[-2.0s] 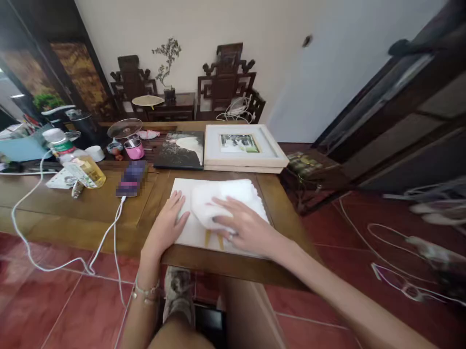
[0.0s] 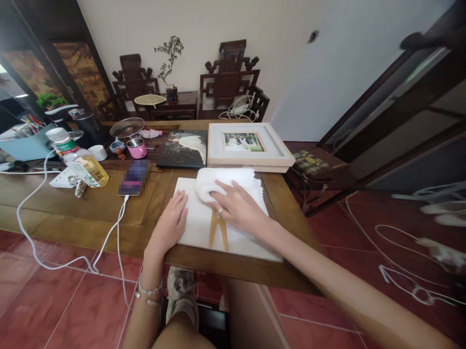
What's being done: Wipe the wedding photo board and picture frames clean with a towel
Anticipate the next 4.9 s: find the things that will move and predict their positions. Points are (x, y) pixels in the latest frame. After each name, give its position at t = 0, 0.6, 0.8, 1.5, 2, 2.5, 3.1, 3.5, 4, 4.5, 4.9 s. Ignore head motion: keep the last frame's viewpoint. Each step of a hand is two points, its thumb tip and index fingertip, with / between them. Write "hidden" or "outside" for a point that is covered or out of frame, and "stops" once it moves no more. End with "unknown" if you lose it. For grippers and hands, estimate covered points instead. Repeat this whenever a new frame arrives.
folded white towel: (229, 190) (224, 233) (234, 205) (228, 240) (201, 182) (256, 189) (263, 214) (257, 198) (264, 219) (258, 191) (272, 256)
right hand: (215, 204)/(209, 203) (227, 269)/(212, 269) (230, 225)/(219, 225) (220, 271)/(205, 268) (185, 190)/(183, 195) (245, 195)/(240, 198) (261, 229)/(254, 232) (250, 214)/(245, 217) (267, 245)/(261, 248) (252, 206)/(250, 210) (283, 300)/(280, 309)

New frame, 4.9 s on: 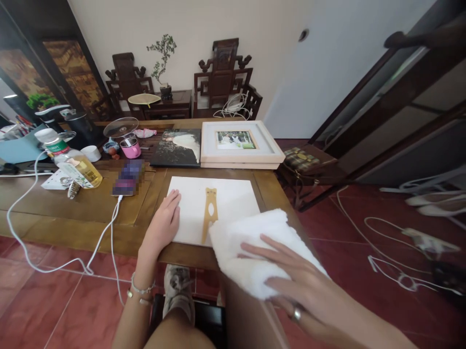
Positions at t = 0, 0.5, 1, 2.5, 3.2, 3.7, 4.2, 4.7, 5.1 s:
folded white towel: (262, 250) (246, 178) (260, 240) (243, 190) (254, 243) (238, 189) (243, 235) (235, 190) (228, 216)
right hand: (271, 291)/(269, 300) (237, 184)/(238, 191) (261, 274)/(256, 279) (234, 200)/(231, 202) (244, 271)/(236, 273) (223, 197)/(218, 199) (243, 267)/(236, 271) (223, 201)/(223, 206) (227, 242)/(220, 244)

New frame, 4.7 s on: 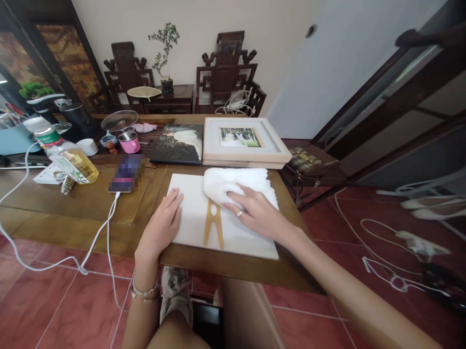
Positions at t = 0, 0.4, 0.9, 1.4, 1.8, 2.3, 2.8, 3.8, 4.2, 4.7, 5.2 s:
folded white towel: (239, 190) (232, 217) (237, 198) (222, 200) (219, 199) (222, 202) (215, 222) (215, 234) (224, 189) (220, 228) (217, 198)
right hand: (227, 201)/(226, 206) (231, 245)/(223, 247) (224, 214)/(217, 215) (210, 221)/(205, 221) (205, 222)/(199, 221) (211, 220)/(206, 220) (195, 251)/(187, 246) (208, 277)/(195, 274) (214, 204)/(211, 207) (210, 261)/(205, 260) (206, 221)/(202, 220)

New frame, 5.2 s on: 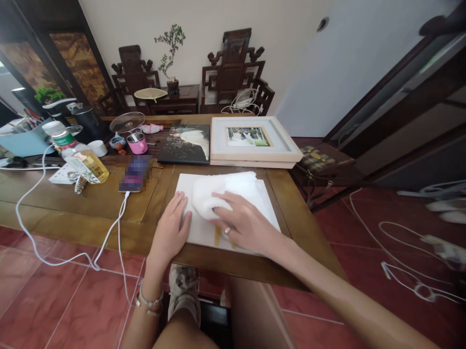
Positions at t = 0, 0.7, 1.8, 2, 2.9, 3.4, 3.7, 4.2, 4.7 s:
folded white towel: (226, 197) (234, 187) (266, 208) (245, 197) (267, 199) (261, 212) (258, 181) (264, 234) (257, 181)
right hand: (215, 220)/(211, 219) (219, 197)/(217, 199) (250, 210)/(259, 224) (223, 194)/(232, 206) (260, 212)/(260, 220) (257, 227)/(257, 234) (243, 185)/(247, 195) (265, 266)/(262, 268) (247, 191)/(250, 199)

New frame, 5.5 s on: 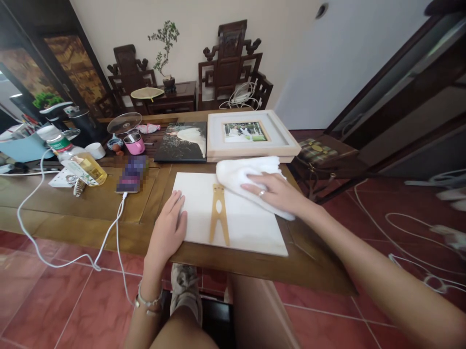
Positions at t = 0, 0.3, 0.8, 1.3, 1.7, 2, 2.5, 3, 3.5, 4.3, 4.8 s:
folded white towel: (253, 179) (250, 189) (257, 220) (252, 217) (250, 213) (236, 178) (241, 244) (229, 175) (232, 234) (227, 239) (222, 179)
right hand: (242, 185)/(254, 195) (243, 204)/(248, 210) (251, 245)/(242, 247) (247, 243)/(227, 237) (255, 249)/(231, 247) (232, 199)/(214, 193) (254, 302)/(230, 301) (220, 191)/(207, 187) (237, 282)/(217, 279) (224, 285)/(211, 286) (222, 198)/(208, 195)

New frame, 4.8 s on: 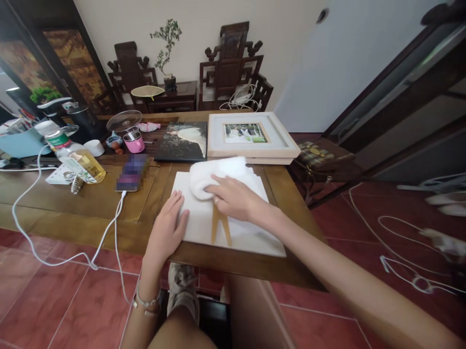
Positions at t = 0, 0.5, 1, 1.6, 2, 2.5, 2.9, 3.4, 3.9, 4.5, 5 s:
folded white towel: (222, 179) (224, 175) (279, 246) (256, 175) (284, 258) (256, 180) (267, 224) (253, 189) (256, 230) (247, 179) (239, 250)
right hand: (222, 199)/(208, 195) (217, 185)/(206, 183) (292, 294)/(266, 293) (256, 191)/(241, 190) (299, 309)/(276, 310) (248, 198)/(237, 194) (264, 257)/(243, 249) (247, 207)/(234, 205) (254, 267)/(231, 259) (239, 194)/(226, 192) (252, 305)/(227, 302)

